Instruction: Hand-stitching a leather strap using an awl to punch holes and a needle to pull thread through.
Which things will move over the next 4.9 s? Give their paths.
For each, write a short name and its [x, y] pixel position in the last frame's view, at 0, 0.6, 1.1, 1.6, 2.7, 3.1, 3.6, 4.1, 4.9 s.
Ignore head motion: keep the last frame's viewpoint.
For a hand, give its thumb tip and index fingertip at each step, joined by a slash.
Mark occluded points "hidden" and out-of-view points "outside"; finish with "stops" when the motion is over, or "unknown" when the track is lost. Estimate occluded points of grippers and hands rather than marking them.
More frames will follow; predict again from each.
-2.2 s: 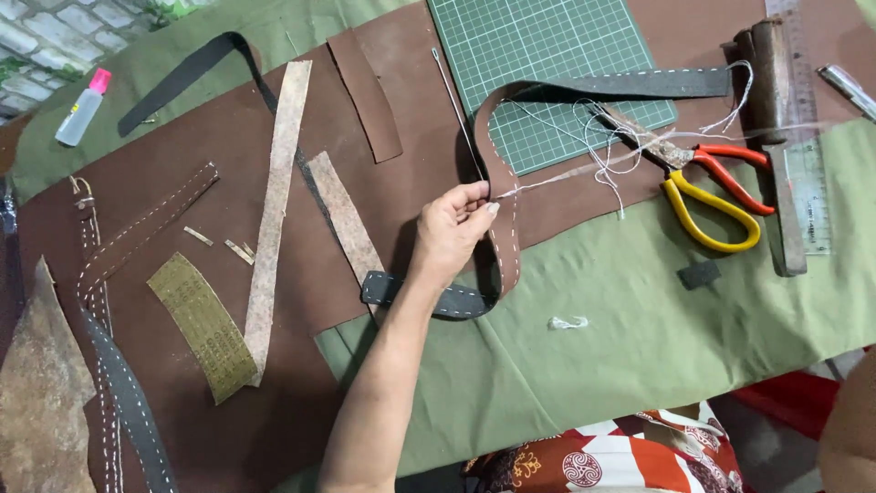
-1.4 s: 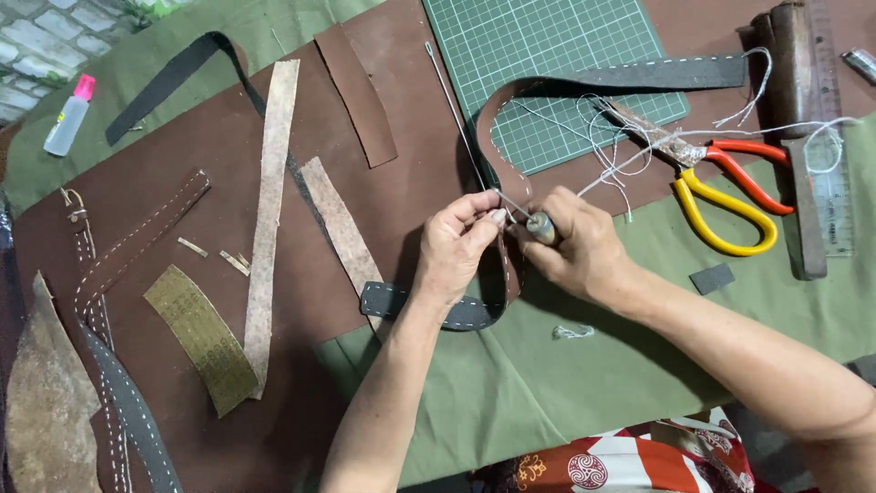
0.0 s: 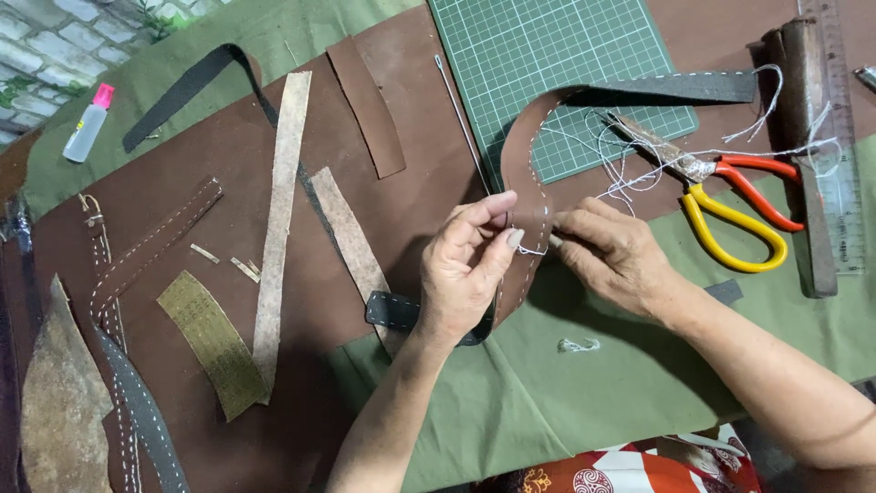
brown leather strap with white stitching: [526, 205] [559, 215] [573, 217] [596, 221] [624, 213] [635, 216] [635, 215] [634, 218] [649, 216]
white thread: [624, 178] [630, 177] [634, 181] [654, 184] [665, 188] [679, 196] [682, 198] [690, 200] [688, 187]
left hand: [518, 235]/[509, 197] [540, 255]/[537, 218] [557, 264]/[554, 230] [594, 286]/[590, 252] [618, 285]/[606, 247] [610, 284]/[602, 271] [608, 283]/[612, 290] [614, 285]/[612, 303] [630, 301]/[631, 295]
right hand: [557, 240]/[546, 230] [553, 250]/[544, 249] [600, 248]/[568, 245] [609, 240]/[607, 276] [629, 229]/[636, 276] [633, 226]/[632, 272] [632, 235]/[641, 276] [610, 244]/[622, 260] [626, 240]/[647, 279]

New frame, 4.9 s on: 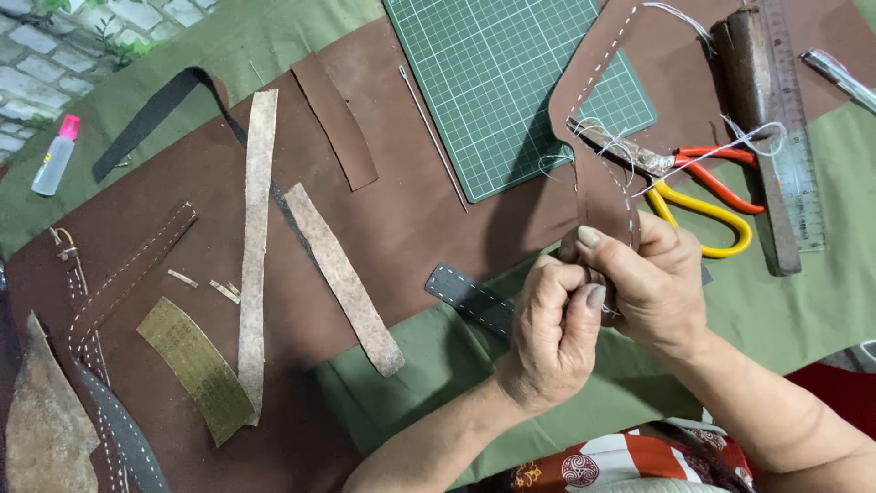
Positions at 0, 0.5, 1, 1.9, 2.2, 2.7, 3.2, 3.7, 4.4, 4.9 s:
brown leather strap with white stitching: [604, 208] [610, 203] [610, 206] [549, 226] [540, 231] [533, 216] [522, 227] [500, 243] stops
stitching awl: hidden hidden hidden hidden hidden [555, 252] [554, 251] [539, 265] stops
white thread: [637, 178] [640, 175] [640, 171] [601, 183] [600, 193] [599, 184] [591, 185] stops
left hand: [590, 291]/[593, 286] [593, 270]/[586, 282] [602, 281]/[587, 288] [524, 269]/[526, 266] [511, 289]/[490, 236] [502, 251]/[488, 247] [470, 252]/[472, 239] [444, 244]/[447, 249] [456, 236]/[454, 237] [461, 240]/[464, 235]
right hand: [586, 233]/[608, 269] [587, 219]/[582, 233] [586, 227]/[601, 263] [580, 246]/[540, 219] [558, 268]/[539, 244] [542, 271]/[541, 241] [543, 266]/[547, 235] [524, 280]/[527, 247] [534, 273]/[537, 241] [535, 276]/[529, 248]

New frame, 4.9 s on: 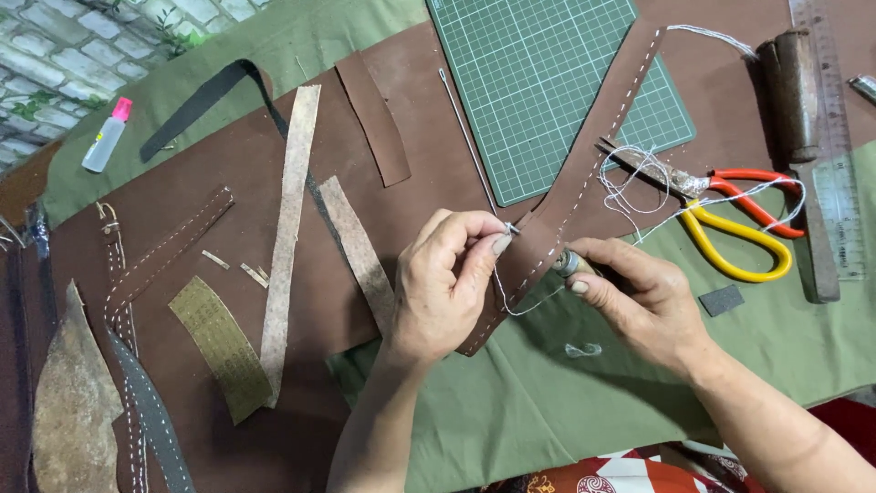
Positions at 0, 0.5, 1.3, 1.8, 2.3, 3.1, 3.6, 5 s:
brown leather strap with white stitching: [538, 238] [541, 246] [531, 253] [544, 238] [541, 245] [534, 236] [538, 230] [487, 200]
white thread: [635, 189] [635, 189] [636, 191] [641, 193] [631, 191] [632, 193] [632, 193] [614, 199]
left hand: [498, 235]/[502, 230] [496, 243]/[502, 239] [488, 241]/[490, 240] [513, 238]/[509, 237] [515, 249]/[514, 233] [500, 241]/[504, 229] [522, 257]/[507, 211] [455, 219]/[450, 216]
right hand: [568, 279]/[563, 250] [580, 287]/[564, 271] [571, 286]/[566, 260] [571, 278]/[575, 249] [570, 283]/[574, 252] [580, 284]/[557, 281] [569, 282]/[566, 255] [558, 298]/[565, 273]

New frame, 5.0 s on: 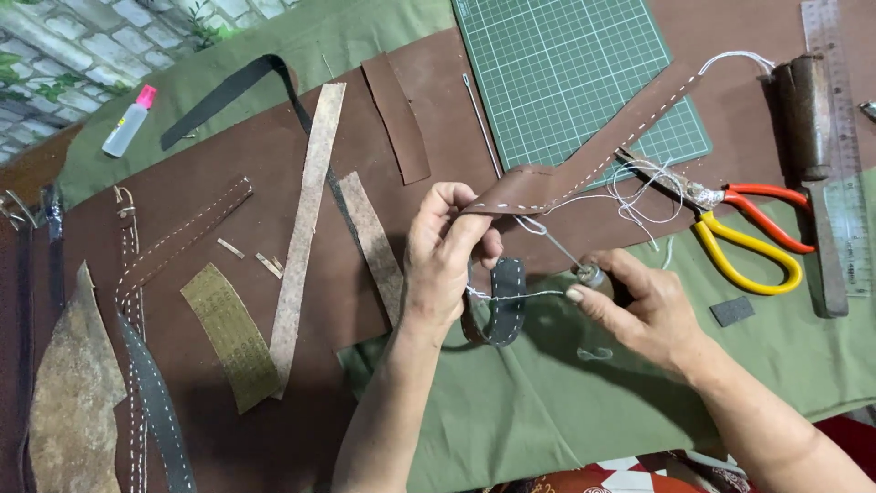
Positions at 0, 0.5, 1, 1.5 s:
brown leather strap with white stitching: [517, 192] [523, 189] [529, 179] [553, 189]
stitching awl: [589, 274] [599, 269] [626, 286] [631, 190]
white thread: [637, 200] [638, 200] [639, 199] [623, 302]
left hand: [486, 208]/[479, 206] [488, 209]/[492, 207] [492, 203]/[500, 212] [514, 231]/[524, 211]
right hand: [577, 295]/[585, 270] [576, 280]/[593, 256] [589, 288]/[604, 271] [592, 189]/[604, 174]

